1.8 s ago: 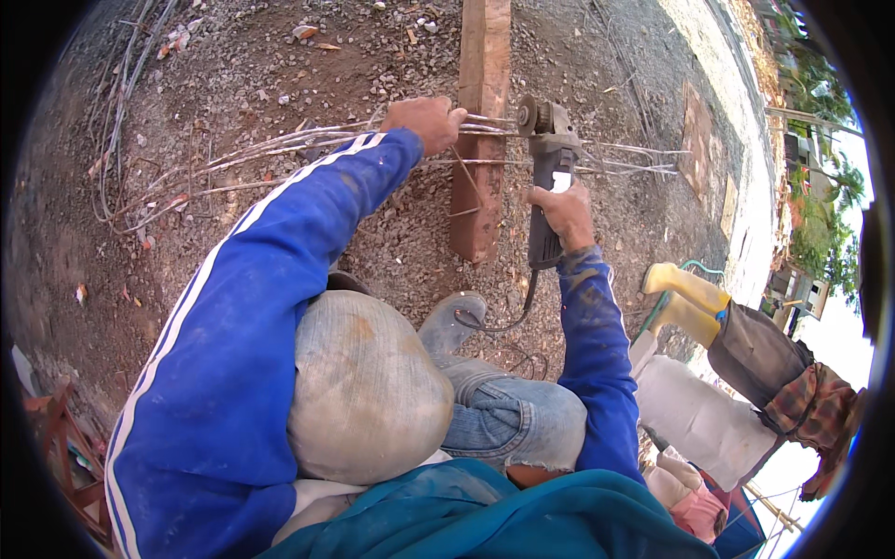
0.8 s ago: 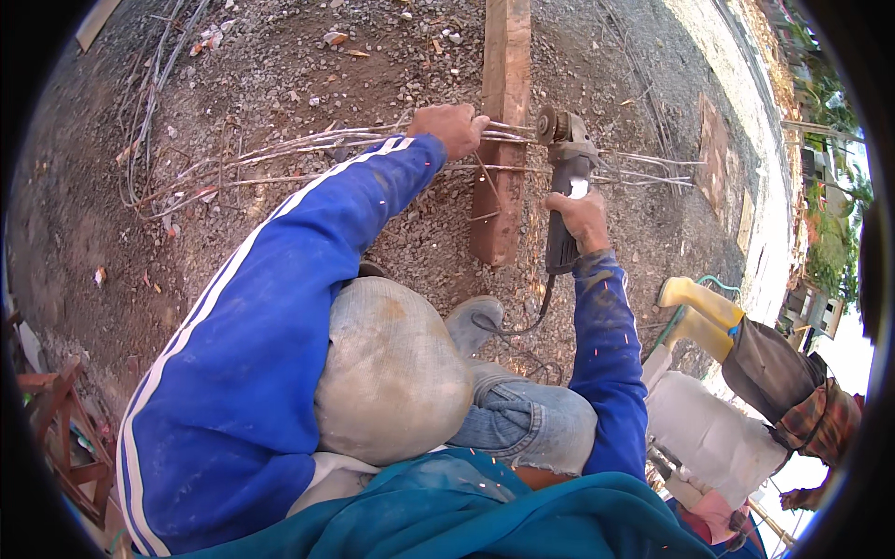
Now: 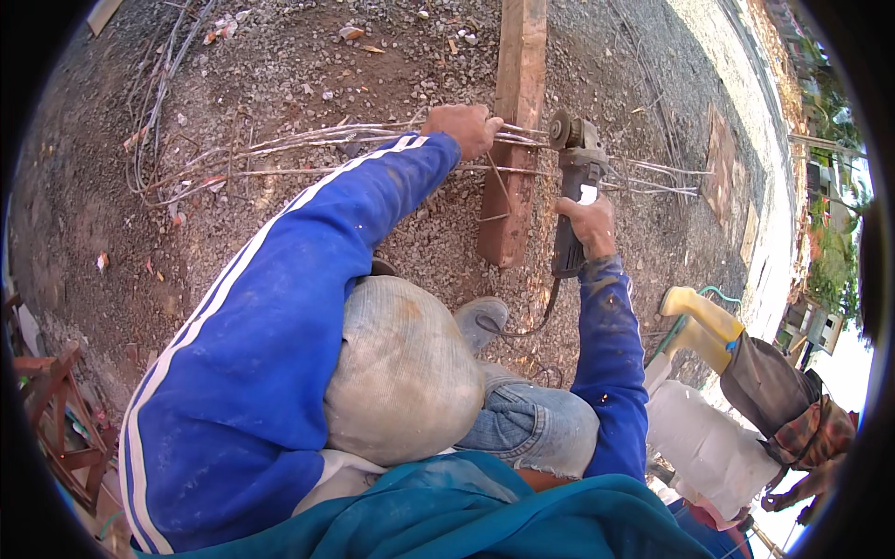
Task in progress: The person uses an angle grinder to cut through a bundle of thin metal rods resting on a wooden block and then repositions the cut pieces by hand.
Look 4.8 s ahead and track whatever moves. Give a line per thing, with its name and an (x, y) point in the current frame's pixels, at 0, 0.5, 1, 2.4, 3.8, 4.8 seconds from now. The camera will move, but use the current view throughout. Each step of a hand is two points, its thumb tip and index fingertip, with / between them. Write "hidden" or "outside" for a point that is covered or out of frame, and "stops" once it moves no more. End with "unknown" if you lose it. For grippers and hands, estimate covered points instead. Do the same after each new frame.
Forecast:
angle grinder: (579, 182) (579, 181) (592, 204) (566, 209) stops
tied bundle of thin metal rods: (399, 137) (398, 136) (403, 126) (416, 129) (409, 134) (409, 134)
left hand: (501, 122)/(477, 126) (500, 121)/(476, 124) (499, 104)/(476, 104) (488, 147)/(456, 161) stops
right hand: (559, 204)/(570, 200) (560, 202)/(574, 200) (567, 220)/(575, 213) (547, 230)/(560, 221) stops

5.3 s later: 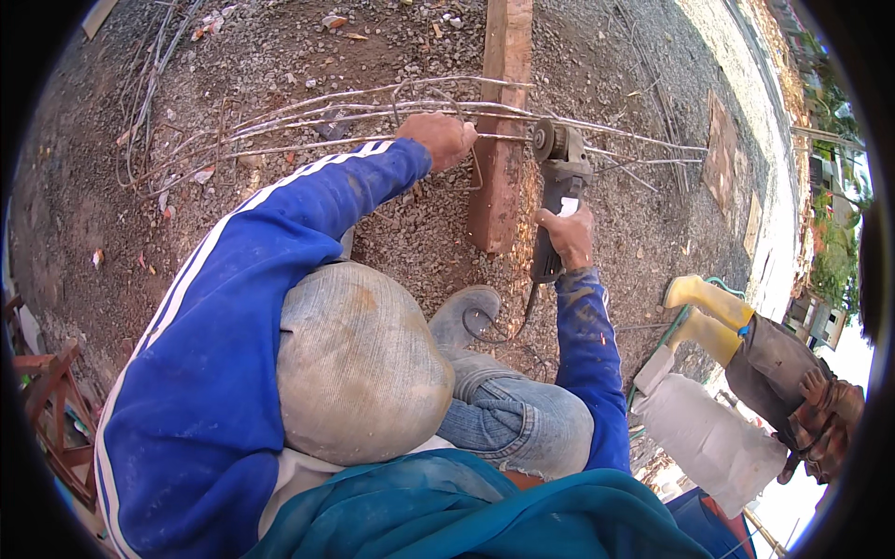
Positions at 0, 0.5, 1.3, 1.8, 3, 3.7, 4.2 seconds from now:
angle grinder: (561, 190) (563, 191) (580, 228) (589, 220) (586, 199) (568, 180) (565, 176)
tied bundle of thin metal rods: (394, 119) (395, 119) (400, 108) stops
left hand: (474, 132)/(450, 144) (476, 131)/(451, 143) (476, 110)/(447, 130) (489, 135)/(462, 131) (465, 97)/(428, 100) (465, 78)/(430, 91) (462, 73)/(436, 92)
right hand: (541, 214)/(558, 204) (540, 216)/(559, 207) (558, 237)/(567, 233) (565, 236)/(573, 230) (562, 216)/(573, 208) (547, 200)/(561, 192) (548, 196)/(563, 187)

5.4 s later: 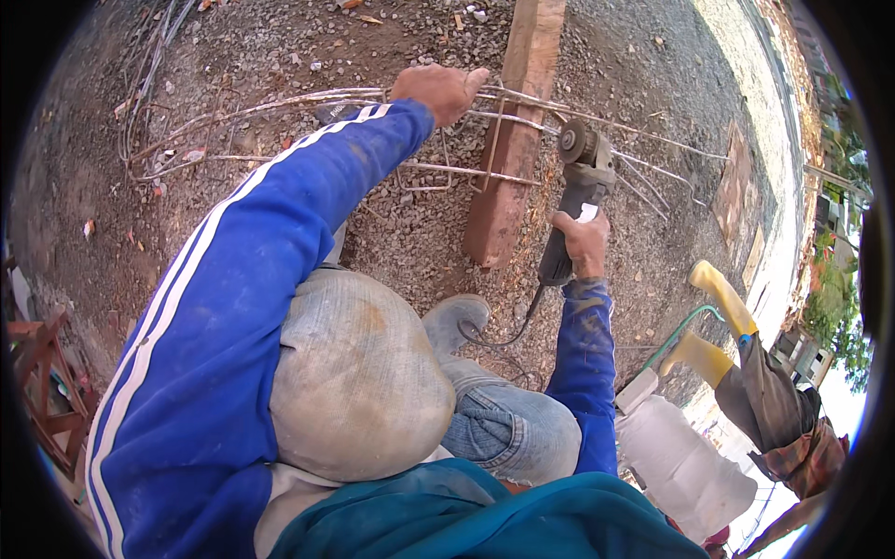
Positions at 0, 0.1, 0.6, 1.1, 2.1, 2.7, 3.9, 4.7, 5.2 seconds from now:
angle grinder: (580, 196) (580, 195) (581, 194) (580, 195) (578, 203) (589, 173) stops
left hand: (486, 72)/(452, 94) (485, 74)/(453, 93) (488, 74)/(453, 95) (484, 73)/(452, 93) (492, 89)/(451, 92) (487, 80)/(450, 84) (492, 80)/(454, 82) stops
right hand: (556, 215)/(571, 206) (555, 215)/(571, 206) (558, 213)/(573, 209) (556, 216)/(571, 208) (552, 223)/(567, 215) (566, 193)/(580, 185) stops

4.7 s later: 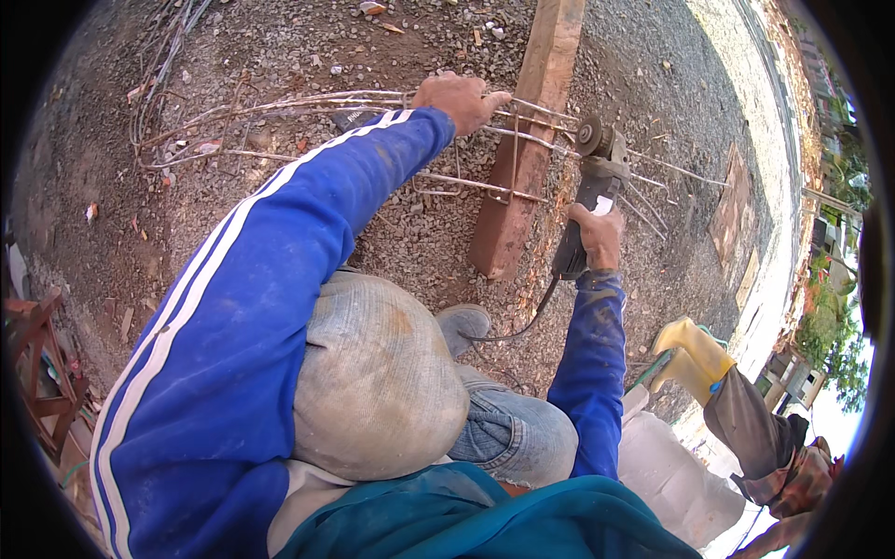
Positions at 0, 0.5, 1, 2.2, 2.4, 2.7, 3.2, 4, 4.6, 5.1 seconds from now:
angle grinder: (597, 190) (598, 190) (598, 190) (610, 302) (593, 313) (579, 331) (562, 333) (556, 334) (544, 352) (544, 352)
tied bundle of thin metal rods: (403, 105) (404, 104) (402, 106) (463, 125) (473, 134) (473, 134) (493, 126) (551, 38) outside outside
short metal rod pieces: (652, 168) (652, 168) (652, 168) (652, 168) (652, 168) (652, 168) (652, 168) (652, 168) (652, 168) (642, 41)
left hand: (509, 97)/(471, 97) (511, 97)/(471, 99) (510, 97)/(472, 101) (484, 83)/(463, 70) (432, 155)/(435, 75) (367, 175)/(387, 73) (355, 130)/(377, 69) (335, 98)/outside (281, 116)/outside (263, 54)/outside
right hand: (572, 208)/(586, 206) (573, 207)/(586, 205) (573, 207)/(585, 205) (619, 295)/(597, 283) (587, 305)/(573, 302) (570, 326)/(553, 319) (553, 330)/(544, 324) (543, 337)/(540, 342) (668, 156)/(711, 144) (672, 108)/(661, 107)

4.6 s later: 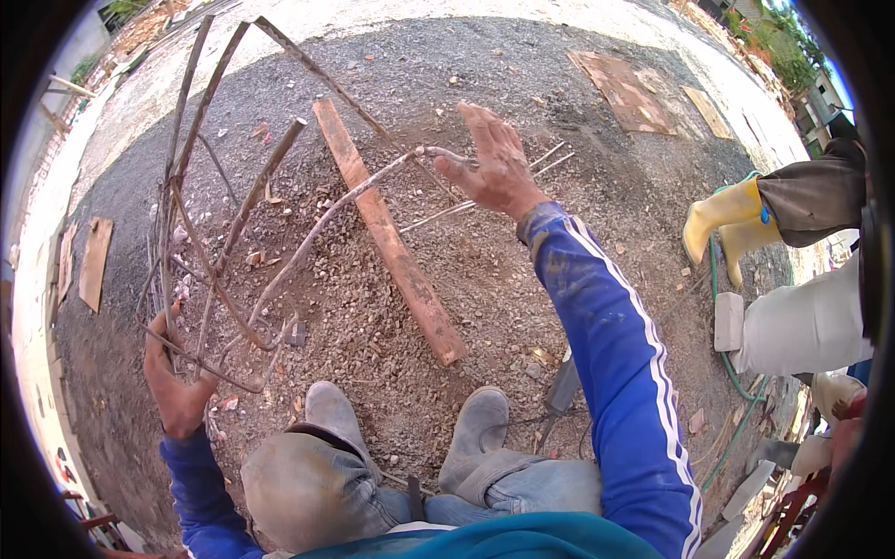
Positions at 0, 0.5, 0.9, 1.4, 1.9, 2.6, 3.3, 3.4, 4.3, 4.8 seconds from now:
tied bundle of thin metal rods: (217, 238) (183, 226) (215, 212) (362, 223) (361, 289) (380, 291) (391, 279) (403, 274) (424, 252) (429, 260)
bent bundle of grey metal rods: (154, 286) (154, 286) (154, 286) (154, 286) (154, 286) (203, 312) (196, 254) (216, 238) (298, 220) (298, 220)
short metal rod pieces: (392, 137) (379, 112) (530, 87) (505, 151) stops
left hand: (211, 364)/(171, 307) (184, 344)/(153, 284) (208, 335)/(177, 282) (329, 299)/(297, 245) (217, 303)/(181, 304) (234, 353)/(227, 361) (198, 261)/(204, 272) (219, 237)/(220, 246) (380, 301)/(370, 274) (380, 309)/(372, 282)
right hand: (438, 166)/(460, 112) (390, 146)/(397, 150) (549, 105)/(554, 90) (548, 281)/(563, 258) (459, 278)/(461, 242) (444, 243)/(462, 245) (520, 139)/(506, 151) (541, 149)/(528, 156) (483, 208)/(491, 221) (481, 255)/(484, 244)

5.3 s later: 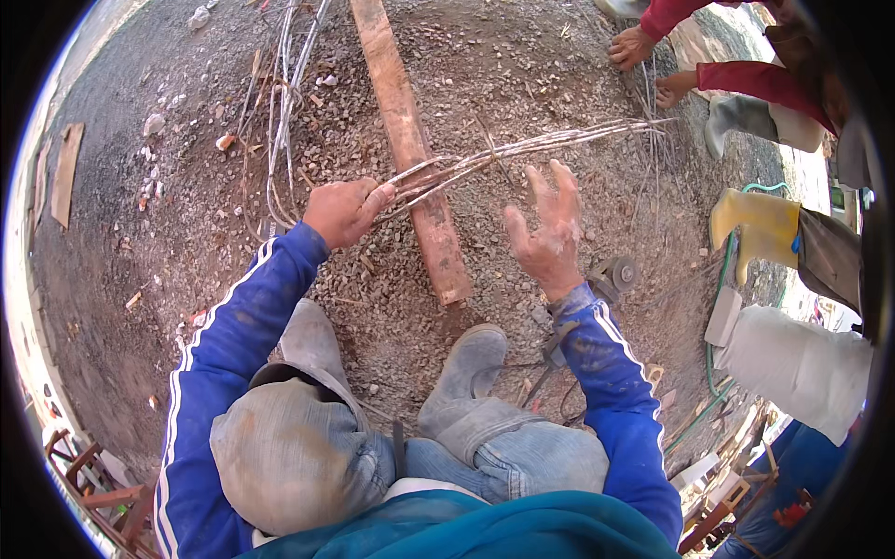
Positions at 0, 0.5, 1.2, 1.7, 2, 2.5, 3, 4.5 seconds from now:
angle grinder: (604, 291) (591, 295) (534, 236) (493, 251) (502, 260) (500, 259) (576, 237) (534, 242)
tied bundle of thin metal rods: (441, 177) (470, 144) (441, 173) (441, 173) (441, 173) (441, 173) (447, 174) (448, 169)
left hand: (390, 193)/(368, 200) (353, 180)/(347, 179) (502, 343)/(502, 267) (467, 339)/(478, 305) (481, 353)/(499, 286) (495, 350)/(509, 277) (404, 205)/(385, 187) (429, 191)/(400, 194)
right hand: (513, 212)/(533, 171) (561, 294)/(574, 302) (483, 231)/(499, 222) (511, 227)/(465, 218) (549, 249)/(486, 247) (550, 234)/(489, 237) (555, 251)/(564, 230) (524, 264)/(541, 241)

